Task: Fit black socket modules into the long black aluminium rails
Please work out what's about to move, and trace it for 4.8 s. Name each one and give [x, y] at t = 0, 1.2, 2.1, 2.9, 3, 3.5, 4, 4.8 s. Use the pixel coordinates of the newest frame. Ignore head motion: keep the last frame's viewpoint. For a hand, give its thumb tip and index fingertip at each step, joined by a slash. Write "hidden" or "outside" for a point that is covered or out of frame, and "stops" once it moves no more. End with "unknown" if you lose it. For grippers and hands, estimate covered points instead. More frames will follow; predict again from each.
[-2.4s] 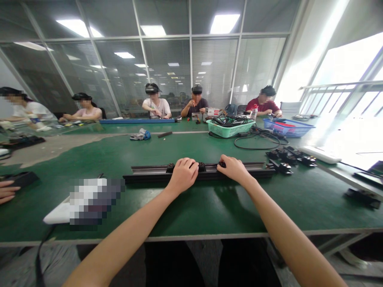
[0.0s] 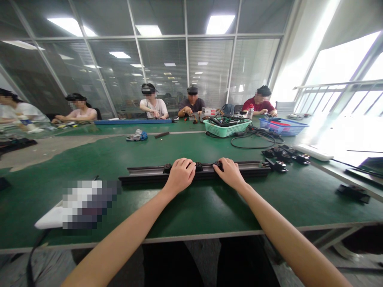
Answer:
right hand: [215, 165]/[218, 164] [215, 166]/[218, 162] [216, 166]/[220, 165] [216, 166]/[218, 163] [216, 166]/[219, 163] [218, 166]/[221, 164] [220, 166]/[223, 164] [222, 166]/[226, 163]

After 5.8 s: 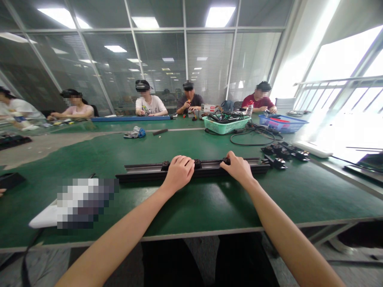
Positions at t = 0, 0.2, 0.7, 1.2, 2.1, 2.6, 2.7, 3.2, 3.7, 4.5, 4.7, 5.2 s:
black socket module: [230, 163] [230, 163] [231, 162] [231, 162] [234, 162] [233, 162] [234, 162] [235, 162] [237, 162] stops
right hand: [223, 162]/[227, 160] [223, 162]/[227, 160] [223, 162]/[228, 160] [225, 162]/[229, 160] [225, 162]/[231, 160] [226, 162]/[231, 161] [227, 162]/[232, 161] [228, 162]/[233, 161] [229, 162]/[235, 160] stops

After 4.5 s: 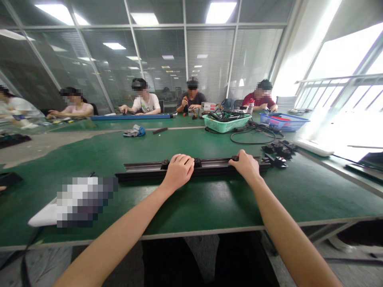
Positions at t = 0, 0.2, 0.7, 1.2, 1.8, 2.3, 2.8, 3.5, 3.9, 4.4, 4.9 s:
black socket module: [239, 160] [239, 160] [240, 160] [240, 160] [242, 161] [244, 161] [245, 160] [245, 160] [247, 160] [249, 160] [251, 160]
right hand: [232, 160]/[237, 158] [232, 160]/[238, 158] [232, 160]/[238, 158] [232, 160]/[236, 158] [235, 160]/[238, 159] [237, 160]/[241, 159] [238, 160]/[242, 159] [237, 160]/[242, 159] [240, 159]/[244, 159] [241, 159]/[246, 159] [243, 159]/[248, 158]

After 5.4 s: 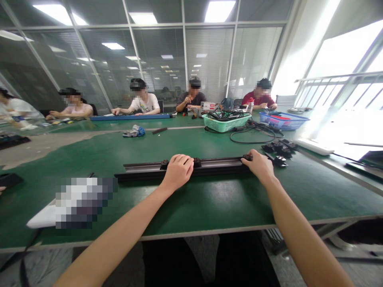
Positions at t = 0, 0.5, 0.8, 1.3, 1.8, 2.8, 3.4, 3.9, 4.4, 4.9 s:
black socket module: [251, 159] [252, 159] [254, 159] [255, 159] [255, 159] [256, 159] [258, 159] [259, 159] [261, 158] [262, 158]
right hand: [243, 158]/[247, 158] [244, 158]/[249, 158] [246, 159]/[250, 158] [247, 158]/[252, 157] [247, 158]/[252, 157] [248, 159]/[253, 157] [248, 158]/[251, 157] [250, 158]/[254, 157] [252, 158]/[256, 157] [253, 158]/[258, 156]

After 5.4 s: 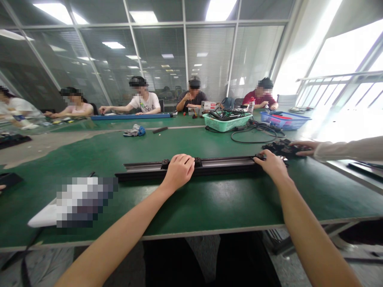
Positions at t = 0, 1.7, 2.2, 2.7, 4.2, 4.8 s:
black socket module: [264, 159] hidden hidden [282, 162] [281, 167] [281, 167]

